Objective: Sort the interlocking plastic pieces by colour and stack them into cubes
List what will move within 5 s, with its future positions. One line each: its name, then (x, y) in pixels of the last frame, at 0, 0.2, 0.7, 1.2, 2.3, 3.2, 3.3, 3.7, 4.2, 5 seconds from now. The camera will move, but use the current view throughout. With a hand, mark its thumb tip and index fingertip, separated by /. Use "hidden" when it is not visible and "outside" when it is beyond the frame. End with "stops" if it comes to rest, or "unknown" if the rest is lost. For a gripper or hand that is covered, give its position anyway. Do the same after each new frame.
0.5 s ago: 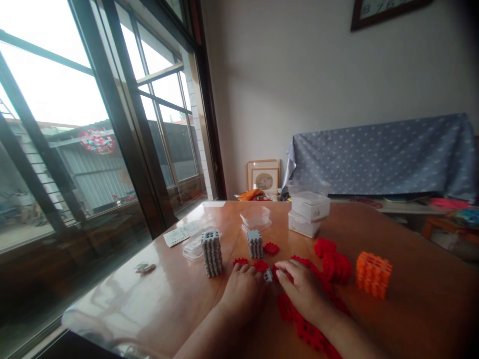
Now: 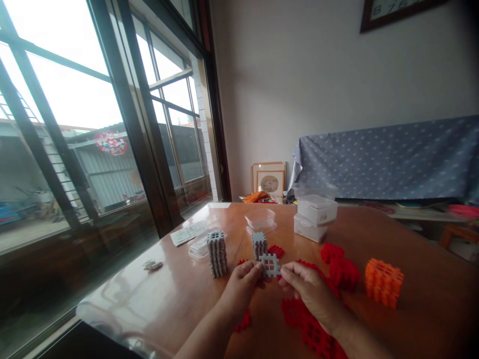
grey lattice square piece: (269, 265) (273, 267) (276, 287) (259, 282) (214, 237) stops
flat red interlocking piece: (276, 251) (276, 251) (276, 251) (276, 251) (276, 251) (276, 251) (276, 251) (276, 251) (276, 251) (286, 260)
left hand: (263, 263)/(267, 277) (267, 268)/(272, 283) (267, 300)/(271, 274) (249, 303)/(248, 276) (210, 247)/(206, 236) (204, 243)/(201, 238) (207, 246)/(204, 243) (262, 298)/(255, 275) (275, 278)/(280, 273) (284, 263)/(287, 265)
right hand: (284, 269)/(280, 278) (285, 270)/(283, 277) (286, 276)/(283, 283) (283, 279)/(275, 279) (282, 278)/(276, 283) (292, 266)/(285, 268) (295, 264)/(289, 265) (293, 284)/(286, 271) (300, 276)/(292, 261) (308, 259)/(301, 252)

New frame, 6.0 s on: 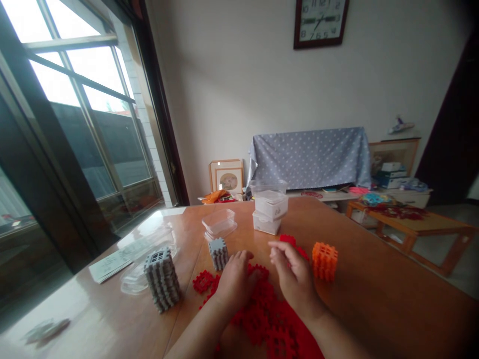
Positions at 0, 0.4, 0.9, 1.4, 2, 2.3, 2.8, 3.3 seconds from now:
stack of red pieces: (301, 255) (296, 261) (295, 260) (297, 261) (297, 260) (295, 260) (270, 254) (265, 250)
left hand: (255, 273)/(255, 263) (293, 282)/(285, 257) (300, 285)/(288, 254) (301, 283)/(288, 255) (303, 284)/(290, 256) (298, 283)/(288, 256) (270, 271)/(265, 251) (261, 266)/(257, 245)
right hand: (277, 251)/(270, 246) (326, 231)/(315, 233) (327, 230)/(316, 232) (324, 230)/(316, 232) (320, 230)/(313, 232) (322, 230)/(314, 231) (293, 237)/(290, 238) (281, 240)/(277, 243)

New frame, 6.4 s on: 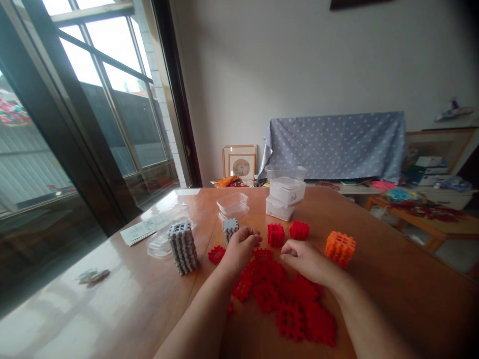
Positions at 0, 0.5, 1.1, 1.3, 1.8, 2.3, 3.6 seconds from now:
stack of red pieces: (299, 231) (299, 231) (299, 231) (293, 230) (294, 231) (293, 230) (291, 251)
left hand: (259, 239)/(259, 237) (262, 265)/(264, 263) (261, 264)/(263, 263) (259, 264)/(262, 263) (259, 266)/(261, 260) stops
right hand: (283, 257)/(284, 259) (274, 267)/(275, 265) (297, 247)/(292, 239) (296, 235)/(294, 223) (293, 229)/(292, 220) (289, 225)/(290, 220) (298, 262)/(283, 236)

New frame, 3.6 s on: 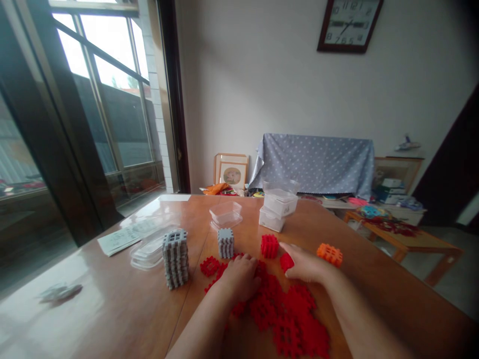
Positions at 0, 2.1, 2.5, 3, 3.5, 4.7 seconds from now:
stack of red pieces: (287, 262) (287, 266) (289, 263) (261, 256) (234, 262) (227, 267)
left hand: (258, 281)/(259, 272) (258, 294)/(249, 281) (249, 287)/(246, 279) unknown
right hand: (292, 274)/(277, 247) (292, 274)/(284, 264) (291, 272)/(283, 258) (264, 266)/(254, 251) (238, 273)/(234, 262) (224, 284)/(222, 253)

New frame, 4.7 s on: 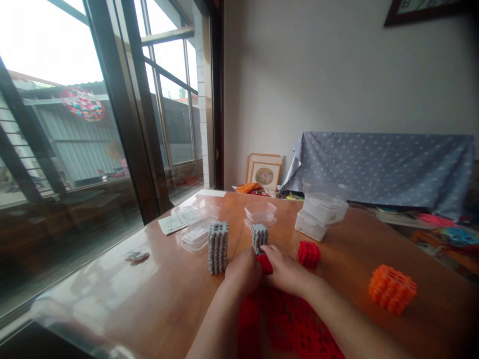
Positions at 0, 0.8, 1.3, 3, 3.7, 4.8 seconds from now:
small stack of solid grey pieces: (260, 237) (260, 237) (260, 237) hidden (265, 254) (278, 260)
left hand: (255, 262)/(255, 261) (254, 262)/(257, 262) (253, 262)/(256, 262) (251, 245)/(252, 242) (255, 245)/(254, 244) (260, 248)/(259, 244)
right hand: (260, 279)/(259, 250) (273, 278)/(270, 265) (273, 277)/(268, 263) unknown

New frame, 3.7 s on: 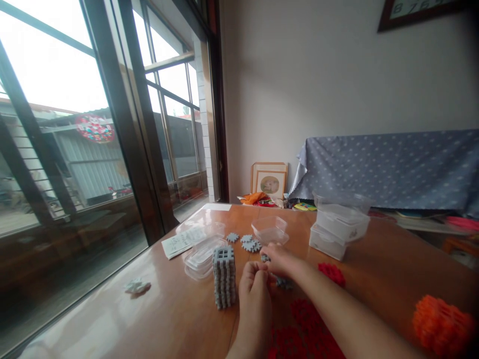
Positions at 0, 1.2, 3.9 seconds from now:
small stack of solid grey pieces: (280, 279) (296, 288) (293, 302)
right hand: (265, 266)/(263, 259) (284, 270)/(279, 272) (272, 266)/(265, 267)

